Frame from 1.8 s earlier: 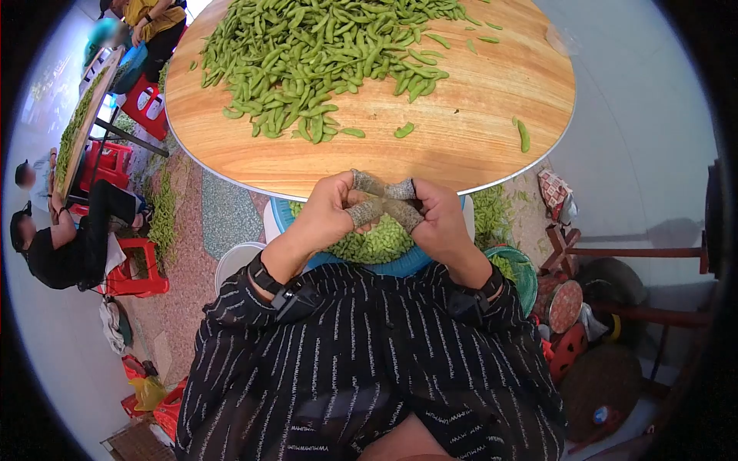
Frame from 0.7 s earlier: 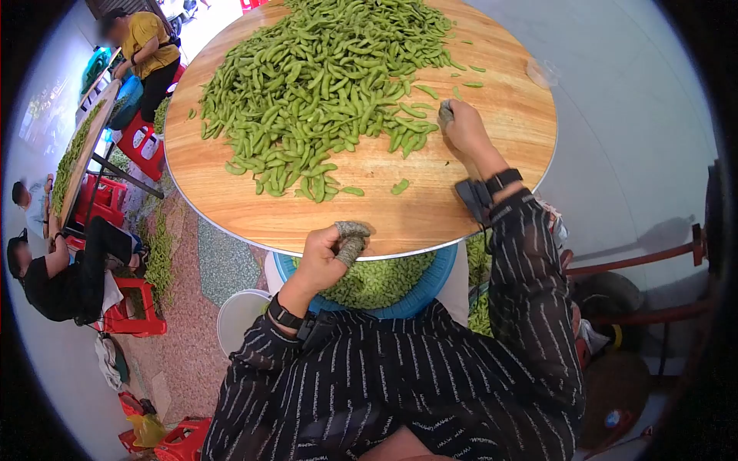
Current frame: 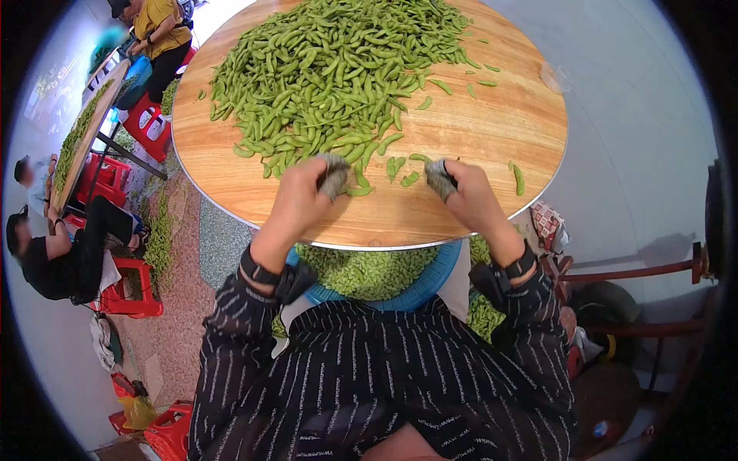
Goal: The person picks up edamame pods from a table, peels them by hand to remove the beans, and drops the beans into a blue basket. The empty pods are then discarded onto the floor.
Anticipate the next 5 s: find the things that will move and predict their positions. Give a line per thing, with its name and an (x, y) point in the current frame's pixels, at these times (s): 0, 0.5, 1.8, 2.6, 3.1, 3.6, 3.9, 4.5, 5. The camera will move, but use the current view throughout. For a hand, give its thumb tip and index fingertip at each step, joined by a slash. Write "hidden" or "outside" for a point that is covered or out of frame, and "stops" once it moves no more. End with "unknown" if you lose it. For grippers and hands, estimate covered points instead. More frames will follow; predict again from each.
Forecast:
green edamame pod: hidden hidden (401, 226) (396, 229) (396, 227) (401, 233) (401, 234) (394, 239) (386, 251)
left hand: (341, 176)/(340, 167) (352, 139)/(354, 132) (386, 241)/(391, 227) (386, 228)/(388, 230) (389, 237)/(384, 227) (388, 248)/(385, 232) (390, 252)/(385, 236) (384, 227)/(394, 243) (383, 271)/(390, 267)
right hand: (434, 180)/(438, 179) (426, 233)/(421, 213) (417, 242)/(410, 236) (403, 242)/(398, 233) (402, 245)/(395, 238) (409, 245)/(399, 242) (407, 249)/(398, 244) (400, 256)/(399, 249) (404, 265)/(403, 257)

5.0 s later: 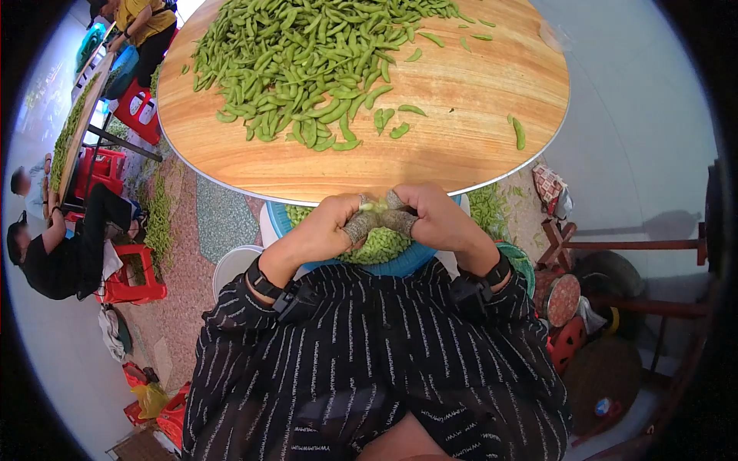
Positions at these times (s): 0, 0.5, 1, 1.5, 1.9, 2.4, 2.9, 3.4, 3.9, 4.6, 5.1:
green edamame pod: (374, 206) (388, 191) hidden hidden hidden hidden hidden hidden hidden hidden hidden
green edamame pod: hidden hidden hidden hidden (376, 139) (379, 158) (388, 161) (382, 173) (375, 186) stops
left hand: (371, 229)/(379, 225) (349, 221)/(355, 208) (326, 118)/(320, 108) (318, 104)/(315, 97) (358, 160)/(359, 152) (362, 183)/(354, 174) (358, 186)/(354, 183) (358, 196)/(357, 184) (353, 167)/(377, 195) (373, 196)/(377, 198) (361, 191)/(367, 199)
right hand: (394, 222)/(393, 213) (403, 207)/(401, 198) (497, 253)/(501, 248) (442, 199)/(438, 190) (392, 140)/(379, 131) (395, 175)/(384, 168) (400, 182)/(385, 167) (395, 187)/(386, 177) (388, 193)/(378, 184) (391, 204)/(382, 197) (384, 198)/(378, 193)

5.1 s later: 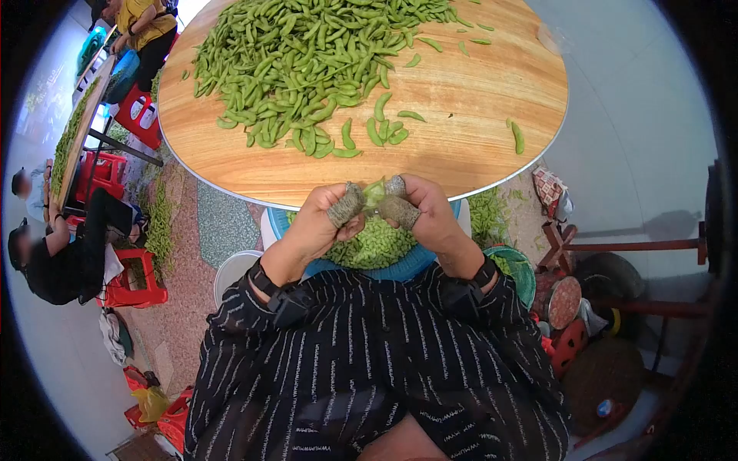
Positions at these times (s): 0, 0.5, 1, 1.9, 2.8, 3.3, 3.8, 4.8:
green edamame pod: (374, 192) (362, 207) hidden hidden hidden hidden hidden hidden
long curved edamame pod: (381, 105) (381, 105) (381, 105) (387, 155) (386, 177) (387, 180) (380, 182) (379, 191)
left hand: (360, 197)/(367, 205) (352, 218)/(365, 198) (386, 181)/(384, 172) (380, 173)/(385, 180) (356, 205)/(379, 193) (379, 205)/(374, 195) (343, 165)/(364, 186) (368, 192)/(371, 188)
right hand: (384, 204)/(377, 200) (380, 218)/(380, 204) (507, 257)/(508, 251) (411, 184)/(396, 167) (398, 190)/(392, 181) (399, 196)/(392, 186) (400, 194)/(395, 184) (392, 202)/(389, 198)

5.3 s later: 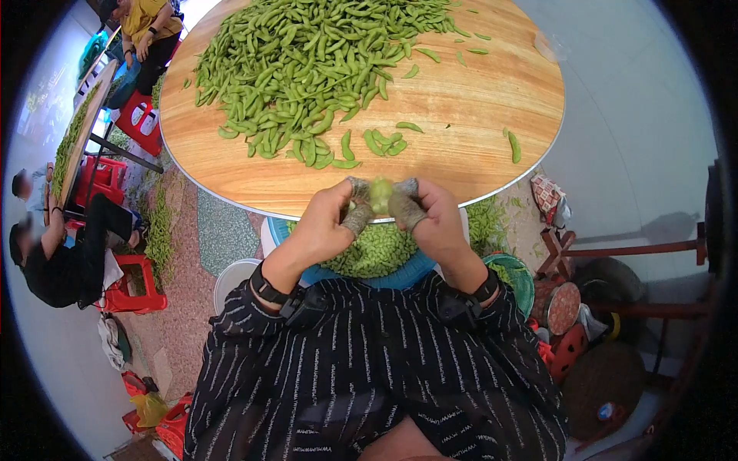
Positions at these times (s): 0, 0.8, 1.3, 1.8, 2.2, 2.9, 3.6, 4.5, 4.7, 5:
long curved edamame pod: (381, 195) (394, 190) (398, 203) (397, 196) (391, 208) (386, 209) hidden hidden hidden hidden
slim green edamame pod: (346, 165) (346, 165) (346, 165) (346, 165) (346, 165) (346, 165) (379, 177) (370, 172) (386, 165) (424, 148)
left hand: (364, 215)/(372, 198) (377, 213)/(379, 206) (381, 213)/(391, 217) (385, 203)/(393, 213) (369, 205)/(379, 215) (366, 218)/(375, 211) (363, 179)/(359, 172) (356, 177)/(348, 172) (352, 178)/(351, 174) (405, 191)/(405, 181)
right hand: (397, 208)/(392, 201) (411, 202)/(398, 201) (401, 212)/(393, 203) (401, 206)/(392, 194) (398, 222)/(389, 208) (390, 219)/(384, 213) (526, 268)/(527, 261) (380, 176)/(383, 170) (394, 162)/(394, 160) (435, 146)/(429, 146)

